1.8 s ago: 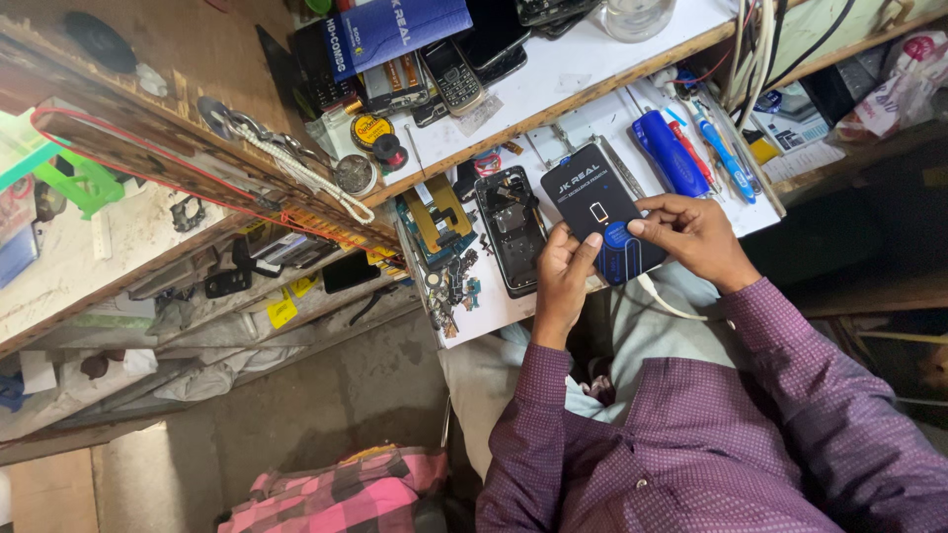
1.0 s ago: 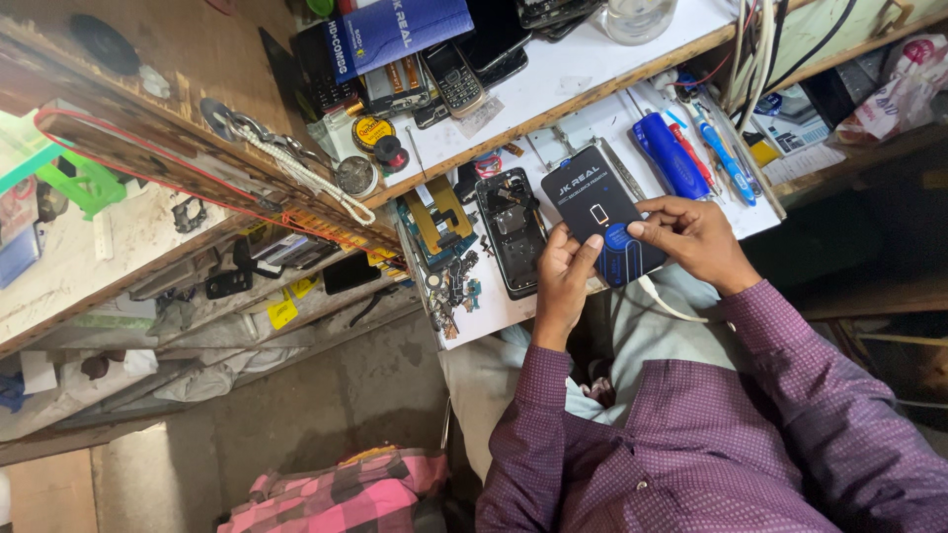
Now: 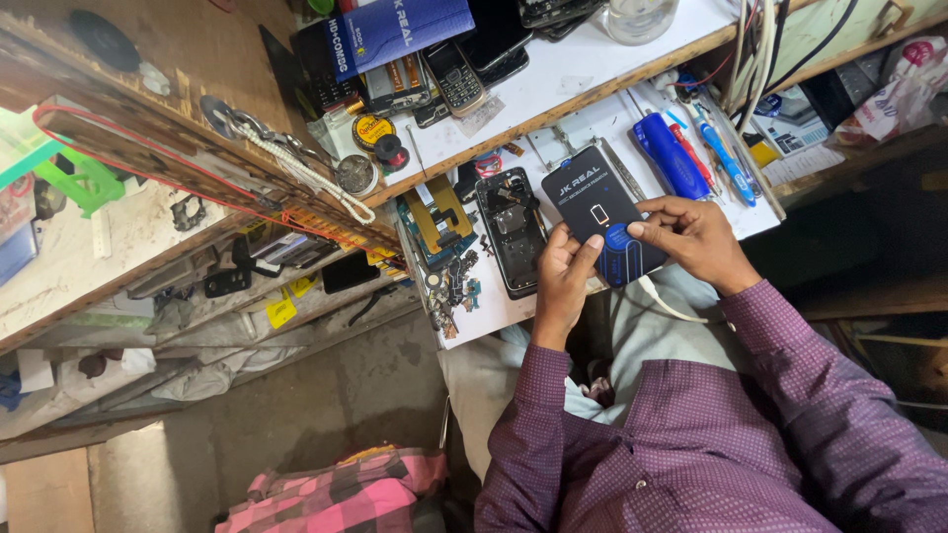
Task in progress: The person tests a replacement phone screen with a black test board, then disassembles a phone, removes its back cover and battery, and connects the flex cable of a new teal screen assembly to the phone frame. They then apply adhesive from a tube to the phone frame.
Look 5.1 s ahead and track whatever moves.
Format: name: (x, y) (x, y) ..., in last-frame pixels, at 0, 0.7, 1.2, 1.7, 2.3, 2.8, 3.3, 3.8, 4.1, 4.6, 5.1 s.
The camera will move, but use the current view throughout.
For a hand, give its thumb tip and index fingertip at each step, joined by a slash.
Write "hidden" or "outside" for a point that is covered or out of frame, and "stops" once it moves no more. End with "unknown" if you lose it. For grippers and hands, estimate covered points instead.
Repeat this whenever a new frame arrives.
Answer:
right hand: (632, 228)/(631, 210) (632, 230)/(632, 211) (631, 230)/(631, 210) (642, 218)/(639, 202) (582, 167)/(577, 149) (587, 171)/(587, 159) (610, 178)/(597, 173) (619, 195)/(607, 188) (625, 203)/(610, 195) stops

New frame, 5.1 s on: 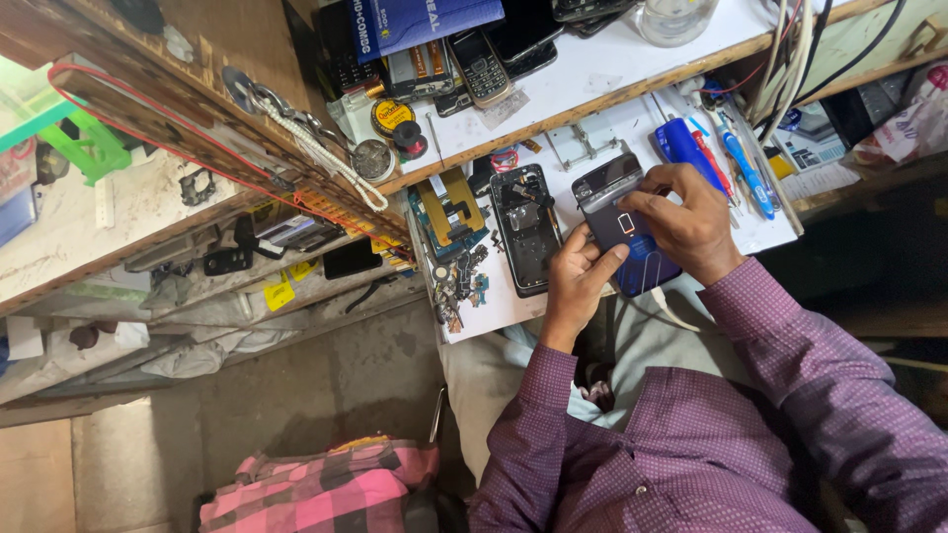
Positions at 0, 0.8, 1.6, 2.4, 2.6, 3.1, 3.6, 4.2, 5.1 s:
left hand: (624, 246)/(615, 210) (624, 246)/(614, 209) (625, 246)/(615, 210) (623, 246)/(613, 210) (623, 245)/(613, 208) (623, 244)/(613, 207) (622, 241)/(612, 207) (613, 245)/(606, 214) (620, 256)/(562, 198)
right hand: (641, 208)/(627, 198) (632, 189)/(617, 181) (619, 179)/(607, 168) (602, 191)/(609, 155) (604, 174)/(605, 162) (605, 170)/(611, 163) (586, 187)/(610, 157) (646, 253)/(649, 230) (653, 231)/(634, 208)

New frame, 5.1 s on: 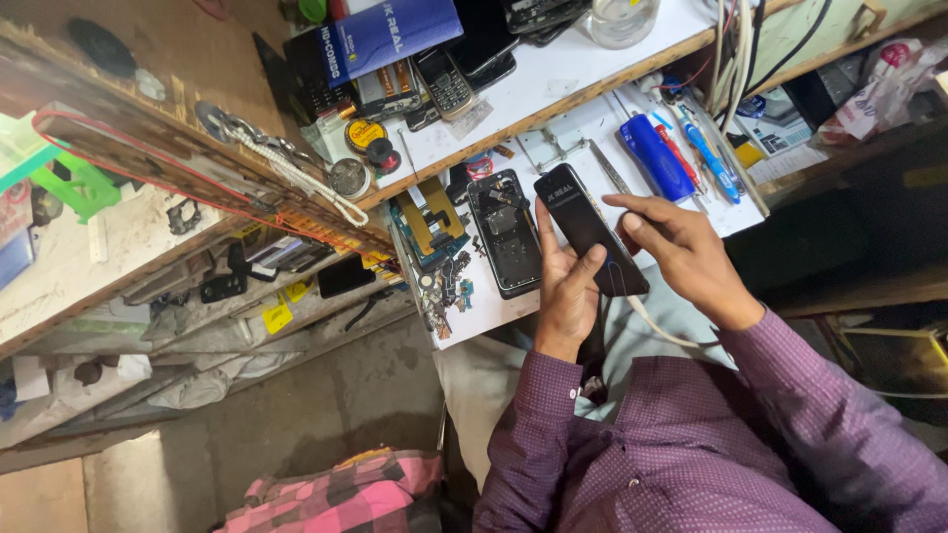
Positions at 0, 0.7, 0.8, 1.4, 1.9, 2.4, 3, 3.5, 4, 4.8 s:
left hand: (601, 251)/(542, 200) (618, 262)/(547, 201) (617, 264)/(549, 202) (620, 267)/(553, 201) (620, 267)/(553, 201) (624, 261)/(552, 203) (623, 260)/(554, 204) (630, 268)/(554, 203) stops

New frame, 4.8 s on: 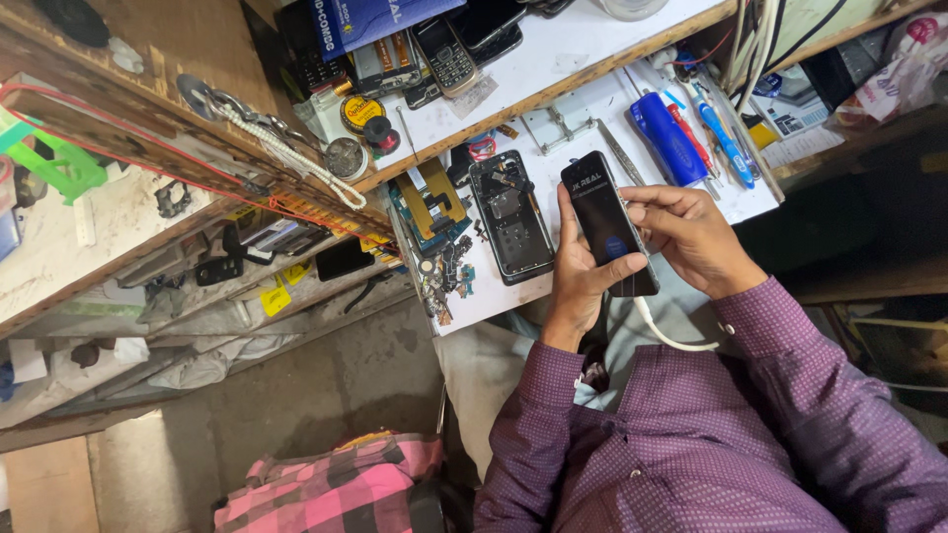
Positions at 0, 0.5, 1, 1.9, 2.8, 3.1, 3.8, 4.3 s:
left hand: (639, 260)/(561, 190) (637, 261)/(561, 191) (636, 260)/(562, 189) (634, 261)/(563, 190) (635, 260)/(563, 189) (643, 254)/(563, 186) (604, 236)/(554, 185) (602, 236)/(554, 184)

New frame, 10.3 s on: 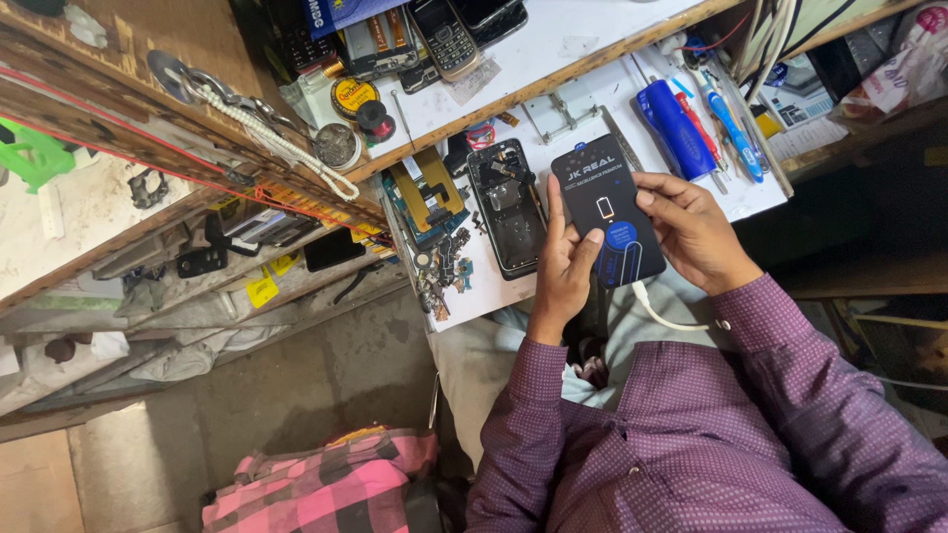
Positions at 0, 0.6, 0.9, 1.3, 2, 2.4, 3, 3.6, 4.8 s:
black phone with JK REAL screen film: (607, 210) (608, 210) (608, 210) (608, 210) (605, 215) (580, 211) (575, 220) (541, 215) (590, 215)
white charging cable: (664, 321) (664, 321) (664, 321) (664, 321) (664, 321) (678, 292) (657, 279) (700, 289) (832, 362)
left hand: (597, 232)/(547, 178) (596, 232)/(548, 177) (598, 232)/(548, 177) (598, 231)/(547, 177) (605, 232)/(610, 218) (582, 225)/(582, 216) (576, 232)/(579, 218) (547, 228)/(545, 210) (585, 228)/(578, 205)
right hand: (645, 193)/(627, 176) (644, 193)/(627, 177) (643, 193)/(625, 175) (643, 191)/(626, 173) (652, 196)/(635, 180) (655, 289)/(670, 272) (642, 282)/(649, 263) (692, 293)/(693, 262) (624, 242)/(632, 230)

